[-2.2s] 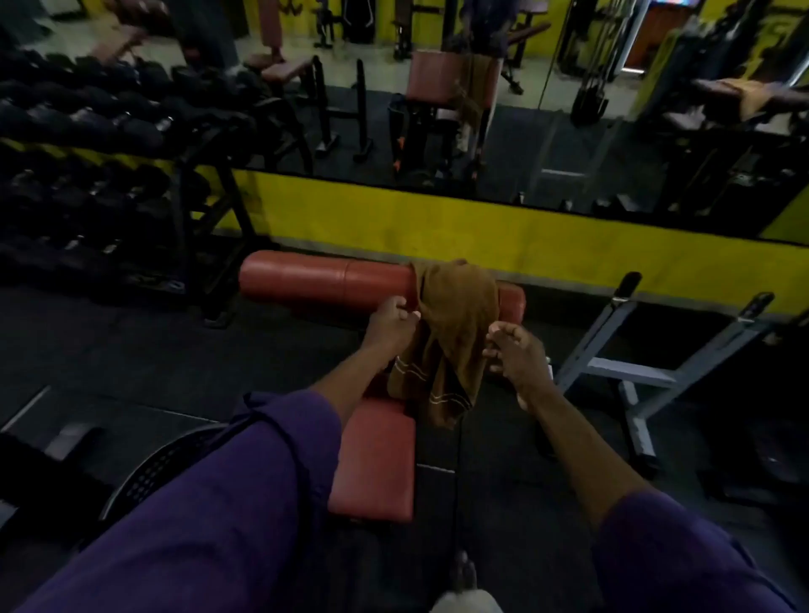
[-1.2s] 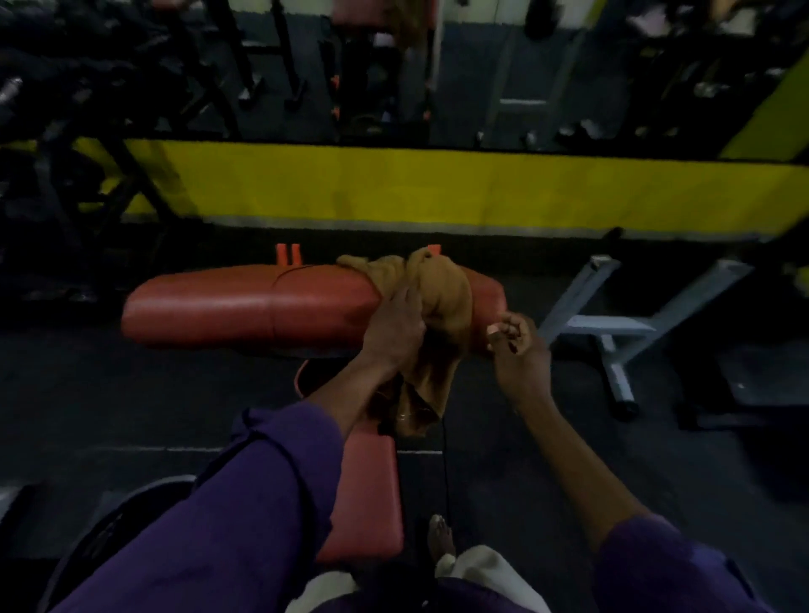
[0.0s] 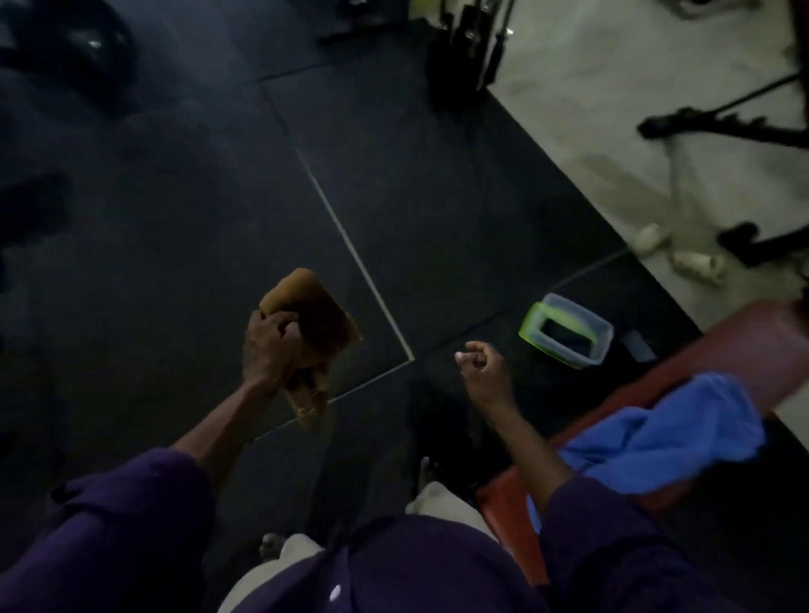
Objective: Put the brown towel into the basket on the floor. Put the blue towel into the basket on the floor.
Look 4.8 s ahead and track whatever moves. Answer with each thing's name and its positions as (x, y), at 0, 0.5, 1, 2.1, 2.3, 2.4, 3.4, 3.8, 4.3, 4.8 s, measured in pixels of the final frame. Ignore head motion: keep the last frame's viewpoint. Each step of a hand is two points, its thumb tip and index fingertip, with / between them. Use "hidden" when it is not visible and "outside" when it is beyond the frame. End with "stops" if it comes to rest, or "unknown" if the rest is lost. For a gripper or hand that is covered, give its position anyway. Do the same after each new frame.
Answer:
brown towel: (312, 335) (486, 339) (480, 343) outside outside outside outside hidden hidden hidden
royal blue towel: (657, 439) (657, 439) (651, 432) outside outside outside outside outside outside hidden
left hand: (291, 320)/(299, 315) (482, 336)/(481, 328) (468, 335)/(472, 329) outside outside unknown
right hand: (459, 359)/(466, 354) (610, 442)/(649, 441) (605, 440)/(608, 436) (146, 565)/(112, 544) outside outside outside outside outside outside

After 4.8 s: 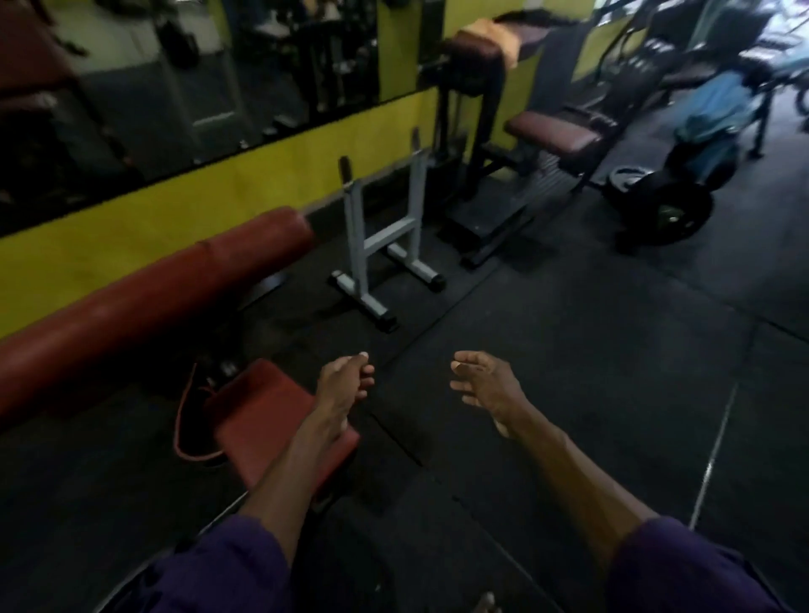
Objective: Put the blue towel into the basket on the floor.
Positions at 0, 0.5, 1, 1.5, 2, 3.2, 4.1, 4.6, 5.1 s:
orange towel: (497, 38) (497, 38) (497, 38) (497, 38) (497, 38) (497, 41) (645, 86) (676, 87) (681, 89)
left hand: (365, 356)/(370, 363) (486, 202)/(492, 209) (498, 133)/(501, 139) (514, 87)/(515, 94) (516, 43)/(518, 49) (503, 28)/(499, 34) (653, 57)/(644, 61) (685, 64)/(683, 69) (692, 73)/(687, 64)
right hand: (454, 362)/(453, 357) (577, 221)/(572, 223) (560, 143)/(557, 145) (556, 101)/(553, 103) (553, 66)/(551, 66) (545, 63)/(544, 65) (690, 75)/(689, 78) (726, 72)/(725, 75) (717, 79)/(721, 81)

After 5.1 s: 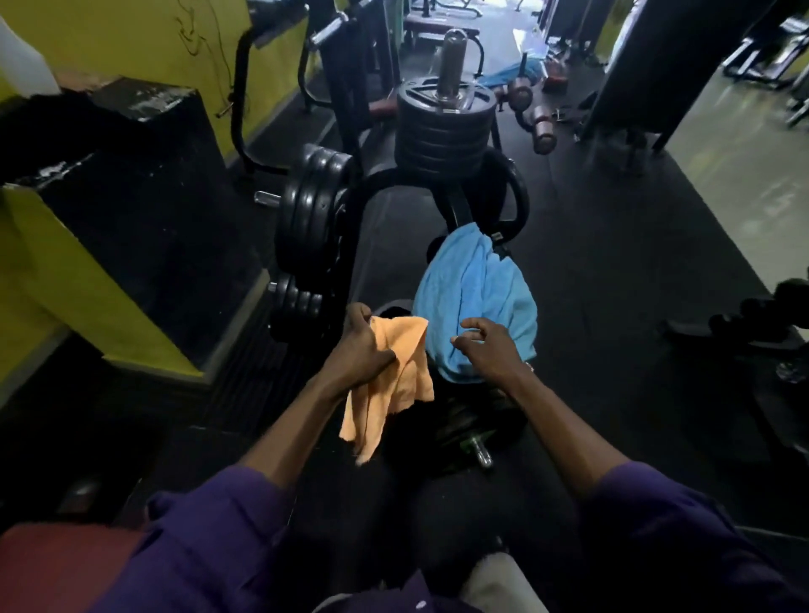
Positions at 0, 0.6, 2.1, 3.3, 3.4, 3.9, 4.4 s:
orange towel: (388, 374) (383, 338) (382, 504) hidden hidden hidden hidden
light blue towel: (474, 301) (471, 305) (532, 391) hidden hidden hidden hidden
left hand: (393, 350)/(370, 314) (396, 310)/(372, 289) (448, 545)/(406, 525) unknown
right hand: (452, 338)/(461, 324) (462, 313)/(454, 272) (598, 444)/(578, 432) unknown

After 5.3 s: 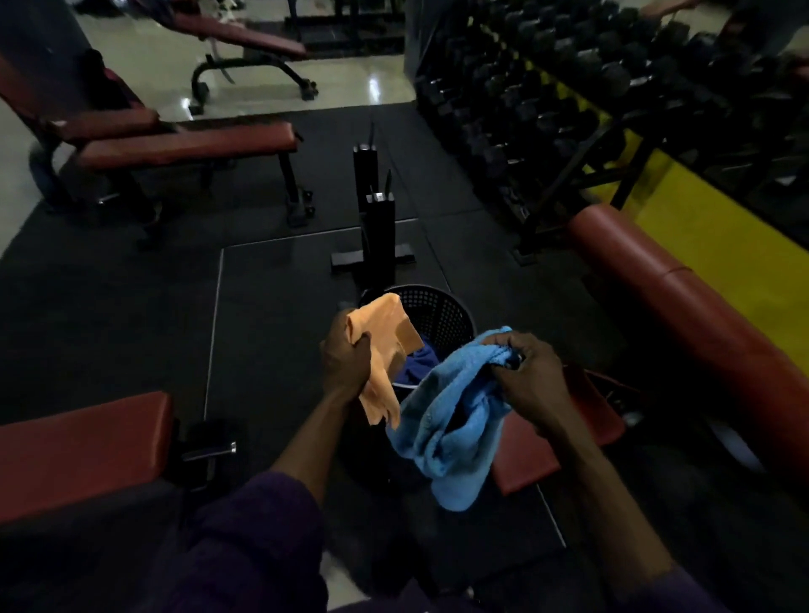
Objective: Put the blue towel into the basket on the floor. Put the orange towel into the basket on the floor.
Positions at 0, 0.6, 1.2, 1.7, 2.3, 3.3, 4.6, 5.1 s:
orange towel: (383, 346) (395, 291) (380, 293) (380, 293) (380, 293) (380, 293) hidden hidden
light blue towel: (455, 415) (396, 316) (387, 257) (382, 213) (391, 203) (402, 290) hidden hidden
left hand: (365, 335)/(355, 315) (379, 266)/(376, 260) (377, 250)/(379, 245) (381, 219)/(387, 220) (387, 219)/(393, 217) (388, 276)/(394, 278) (507, 404)/(492, 410) outside
right hand: (492, 366)/(476, 351) (440, 311)/(436, 293) (419, 259)/(418, 241) (423, 199)/(425, 187) (423, 206)/(425, 193) (399, 339)/(410, 342) (469, 496)/(482, 495) outside

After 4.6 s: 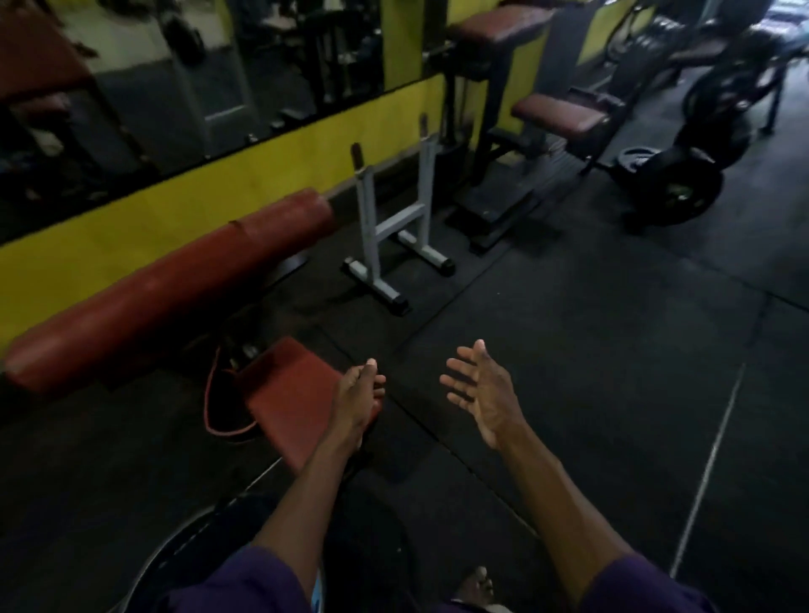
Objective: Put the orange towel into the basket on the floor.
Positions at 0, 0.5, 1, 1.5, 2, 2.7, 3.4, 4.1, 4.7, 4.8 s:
left hand: (372, 364)/(382, 375) (543, 244)/(548, 258) (649, 159)/(650, 179) (744, 121)/(744, 143) outside outside outside outside outside outside
right hand: (476, 344)/(456, 352) (670, 243)/(630, 256) (740, 172)/(704, 188) outside/(787, 150) outside outside outside outside outside outside

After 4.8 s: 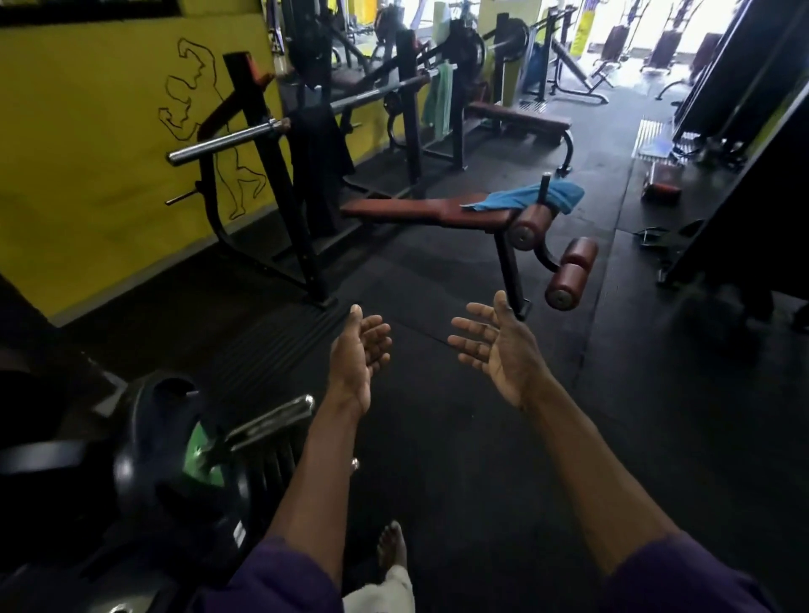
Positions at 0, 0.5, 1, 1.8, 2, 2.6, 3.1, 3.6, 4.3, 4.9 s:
light blue towel: (528, 197) (528, 197) (528, 197) (528, 197) (528, 197) (528, 197) (528, 197) (519, 175) (413, 124) (376, 129)
left hand: (360, 309)/(387, 322) (400, 199)/(416, 216) (436, 153)/(446, 167) (454, 116)/(460, 125) (462, 116)/(468, 126) (486, 127)/(489, 137) (494, 142)/(495, 151) (475, 137)/(478, 141) (375, 91)/(375, 94) (316, 117)/(302, 110)
right hand: (498, 294)/(465, 310) (487, 208)/(465, 226) (501, 156)/(484, 172) (490, 127)/(480, 139) (494, 126)/(484, 139) (509, 150)/(513, 158) (537, 192)/(540, 186) (508, 160)/(509, 162) (416, 107)/(414, 105) (377, 111)/(376, 109)

